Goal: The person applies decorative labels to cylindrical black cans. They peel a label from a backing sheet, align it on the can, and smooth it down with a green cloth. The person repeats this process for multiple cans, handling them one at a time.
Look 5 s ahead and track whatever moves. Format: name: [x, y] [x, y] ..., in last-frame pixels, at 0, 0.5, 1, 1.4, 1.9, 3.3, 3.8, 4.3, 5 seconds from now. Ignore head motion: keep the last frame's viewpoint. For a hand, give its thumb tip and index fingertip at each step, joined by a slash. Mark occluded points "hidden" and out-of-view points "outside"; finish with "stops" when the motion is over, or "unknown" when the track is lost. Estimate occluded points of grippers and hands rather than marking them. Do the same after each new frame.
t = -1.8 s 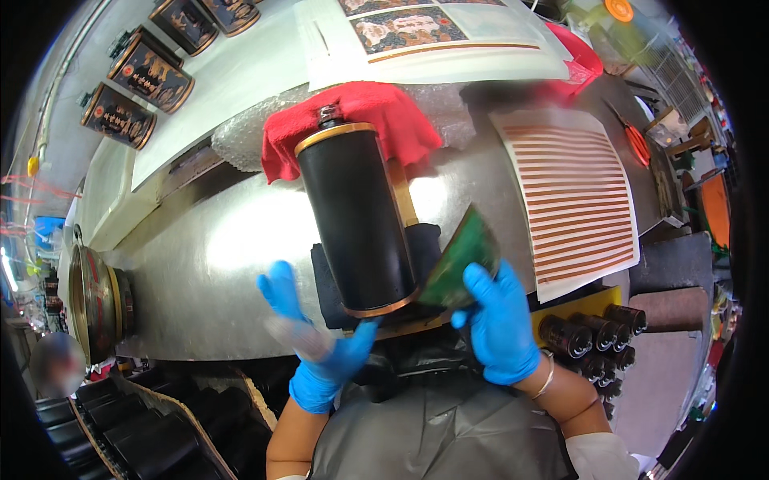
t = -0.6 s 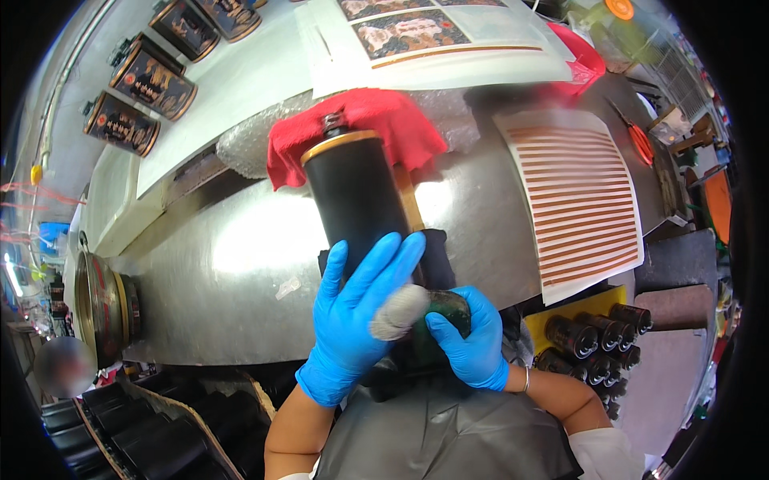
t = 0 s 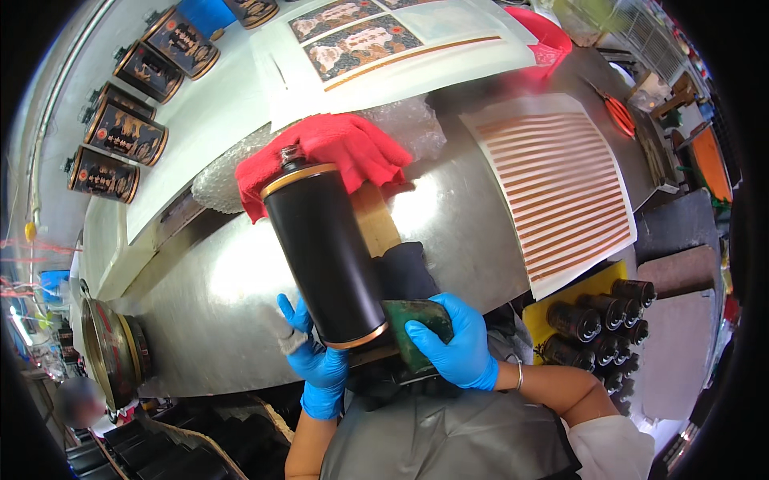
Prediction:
black bottle with gold bands and label: [322, 254] [327, 255] [352, 249] [359, 245] [142, 129] [159, 77] stops
black cylindrical bottle: hidden hidden hidden hidden hidden hidden [205, 429] [351, 252] [354, 256]
green squeegee card: [417, 330] [415, 332] [456, 283] [381, 159] [167, 46] [133, 39] outside [507, 91] [486, 23]
ornate black and gold label: hidden outside outside outside outside outside outside outside [438, 10]
left hand: [355, 322]/[301, 291] [361, 333]/[316, 301] [360, 325]/[320, 294] [363, 320]/[295, 284] [205, 265]/[138, 277] unknown
right hand: [410, 328]/[417, 313] [408, 330]/[415, 314] [472, 239]/[445, 261] [305, 151]/[321, 147] [104, 79]/[127, 67] unknown

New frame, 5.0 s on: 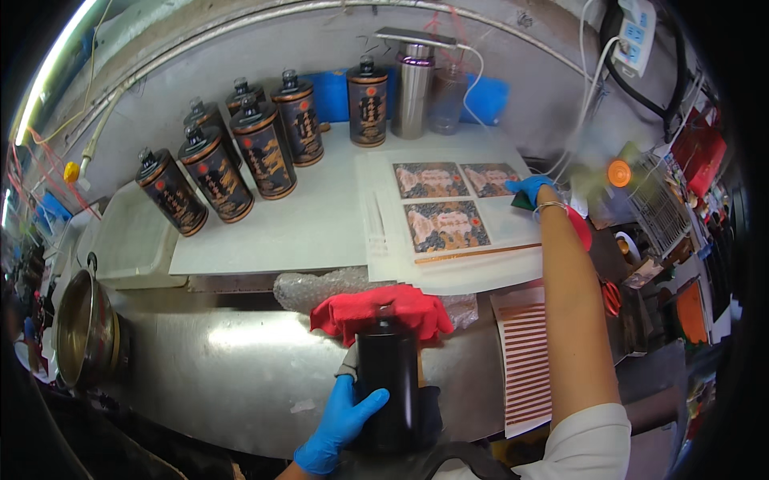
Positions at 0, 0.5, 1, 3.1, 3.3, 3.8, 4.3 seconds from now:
green squeegee card: [523, 200] [549, 205] [581, 367] [458, 444] [459, 446] [438, 398] [433, 393]
ornate black and gold label: [490, 180] [529, 191] [518, 354] [386, 385] stops
left hand: [389, 392]/[364, 350] [400, 386]/[358, 340] [399, 382]/[381, 337] [371, 431]/[364, 424] [373, 431]/[362, 418] [352, 360]/[348, 359] [346, 357]/[342, 352]
right hand: [506, 184]/[522, 187] [557, 179]/[561, 180] [569, 320]/[567, 306] [416, 420]/[420, 424] [417, 419]/[419, 422] [408, 342]/[406, 343] [407, 339]/[405, 338]

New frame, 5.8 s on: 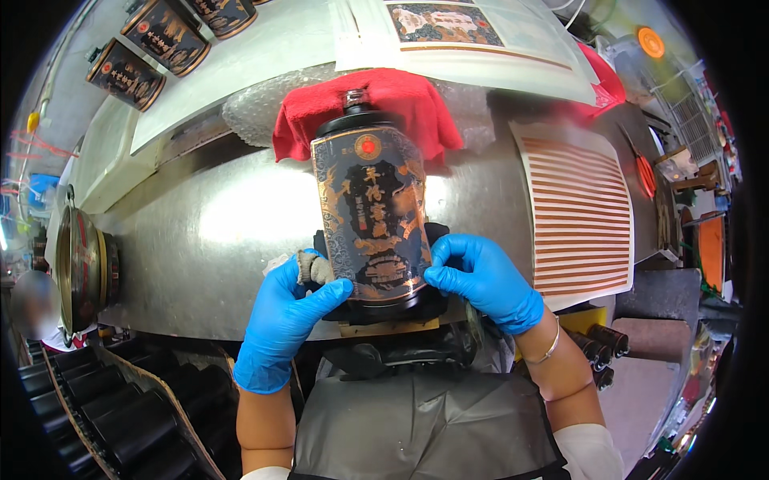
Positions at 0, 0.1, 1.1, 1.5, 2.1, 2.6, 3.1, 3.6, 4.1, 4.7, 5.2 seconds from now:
green squeegee card: [477, 324] [477, 325] [486, 287] [476, 267] [461, 238] [449, 216] [466, 287] [482, 282] [429, 267] [358, 41] [386, 347]
ornate black and gold label: [373, 216] [373, 217] [374, 221] [377, 221] [373, 227] [383, 222] [383, 216] [365, 215] [390, 215] [396, 220] [405, 220]
left hand: [347, 283]/[334, 282] [346, 284]/[335, 284] [337, 284]/[323, 232] [359, 287]/[326, 227] [344, 239]/[332, 194] [369, 286]/[341, 219] [354, 278]/[336, 233] [346, 294]/[318, 237] [407, 310]/[338, 202] [416, 304]/[328, 207] [409, 313]/[337, 240]
right hand: [426, 276]/[430, 277] [426, 279]/[429, 277] [417, 289]/[433, 256] [408, 257]/[420, 215] [405, 160]/[386, 177] [415, 140]/[398, 169] [420, 278]/[405, 194] [428, 237]/[412, 193] [417, 263]/[415, 236] [342, 67]/[347, 54] [407, 337]/[392, 322]

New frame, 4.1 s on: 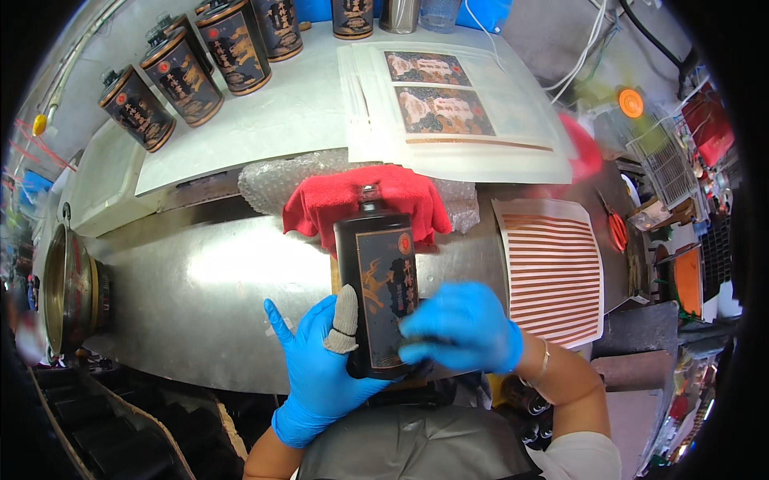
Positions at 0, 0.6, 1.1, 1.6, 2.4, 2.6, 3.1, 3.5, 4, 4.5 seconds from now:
black cylindrical bottle: [379, 292] [380, 293] [385, 294] [374, 291] [373, 287] [365, 296] [360, 289] [356, 292] [360, 297] [369, 296]
green squeegee card: [423, 341] [379, 152] [386, 402] [401, 288] [375, 376] [435, 192] [411, 302] [428, 310] [454, 226] [475, 192]
ornate black and gold label: [389, 295] [394, 298] [400, 298] [377, 296] [372, 290] [366, 301] [360, 296] [354, 298] [362, 301] [370, 303]
left hand: [400, 371]/[348, 284] [408, 366]/[337, 286] [402, 373]/[343, 314] [375, 369]/[350, 321] [380, 367]/[342, 295] [382, 369]/[342, 293] [369, 357]/[341, 292] [368, 356]/[331, 296] [371, 355]/[339, 301] [372, 366]/[335, 305]
right hand: [413, 337]/[413, 318] [363, 174]/[368, 162] [403, 394]/[392, 382] [420, 320]/[402, 306] [378, 348]/[375, 344] [402, 218]/[407, 211] [427, 321]/[413, 326] [412, 318]/[410, 306] [478, 187]/[458, 203] [436, 140]/[438, 111]

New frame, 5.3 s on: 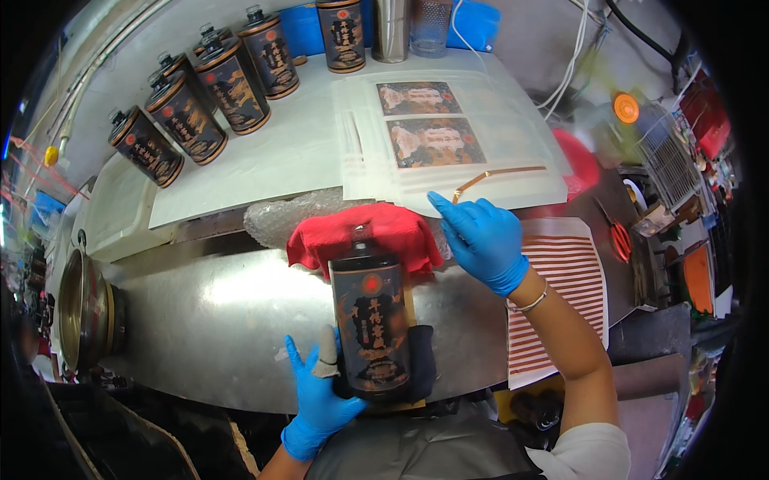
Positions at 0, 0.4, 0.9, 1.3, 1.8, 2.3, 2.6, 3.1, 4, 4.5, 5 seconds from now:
black cylindrical bottle: [371, 324] [374, 319] [374, 319] [374, 319] [374, 319] [381, 316] [377, 311] [385, 316] [355, 292] [374, 304] [369, 305]
green squeegee card: [469, 270] [471, 295] [453, 373] [437, 329] [412, 318] [433, 316] [435, 312] [437, 310] [445, 306] [440, 311] [446, 304]
ornate black and gold label: [373, 329] [371, 317] [371, 317] [371, 317] [371, 317] [373, 312] [368, 307] [379, 316] [335, 275] [360, 294] [374, 280]
thin gold decal strip: [493, 173] [498, 199] [435, 268] [370, 286] [376, 280] [398, 284] [398, 285] [401, 288] [387, 277] [385, 281] [396, 274]
left hand: [382, 389]/[336, 327] [372, 406]/[309, 325] [386, 333]/[357, 273] [335, 292]/[332, 285] [326, 287]/[324, 281] [361, 277]/[366, 279] [363, 278]/[366, 275] [357, 281]/[369, 281] [372, 300]/[328, 254] [405, 324]/[339, 263] [416, 324]/[349, 257]
right hand: [451, 225]/[434, 191] [453, 263]/[472, 207] [430, 356]/[425, 326] [375, 287]/[384, 287] [394, 272]/[400, 273] [412, 273]/[419, 269] [417, 272]/[424, 268] [418, 273]/[427, 270] [424, 265]/[430, 265] [421, 271]/[427, 265] [426, 261]/[432, 258]

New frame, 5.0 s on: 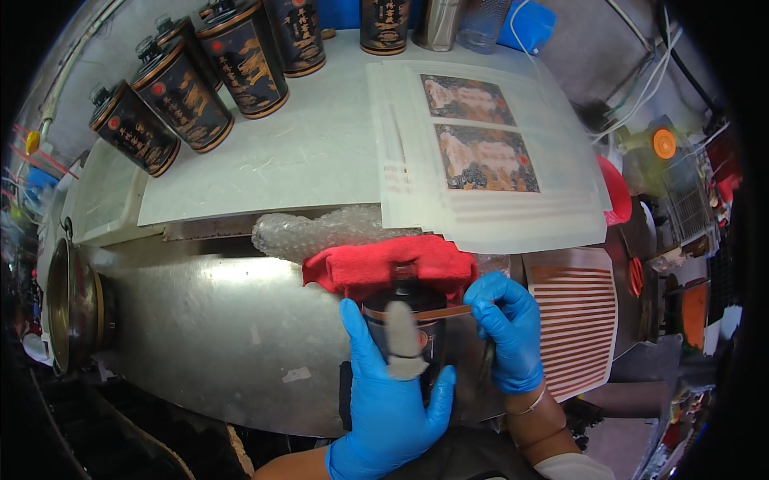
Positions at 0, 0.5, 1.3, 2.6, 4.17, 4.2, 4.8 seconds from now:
green squeegee card: [487, 358] [473, 360] [471, 368] [460, 372] [452, 368] [457, 369] hidden
ornate black and gold label: [428, 350] [422, 356] [393, 363] hidden hidden hidden [432, 340]
thin gold decal strip: [433, 314] [424, 315] [414, 319] [413, 316] [419, 311] [427, 308] [401, 310]
left hand: [452, 374]/[387, 302] [431, 374]/[385, 300] [429, 379]/[360, 304] [425, 378]/[376, 303] [429, 366]/[411, 302] [428, 367]/[416, 304] [355, 303]/[376, 291]
right hand: [470, 307]/[477, 305] [458, 311]/[467, 307] [453, 315]/[463, 315] [447, 312]/[455, 309] [438, 303]/[443, 304] [444, 303]/[448, 305] [407, 406]/[419, 393]

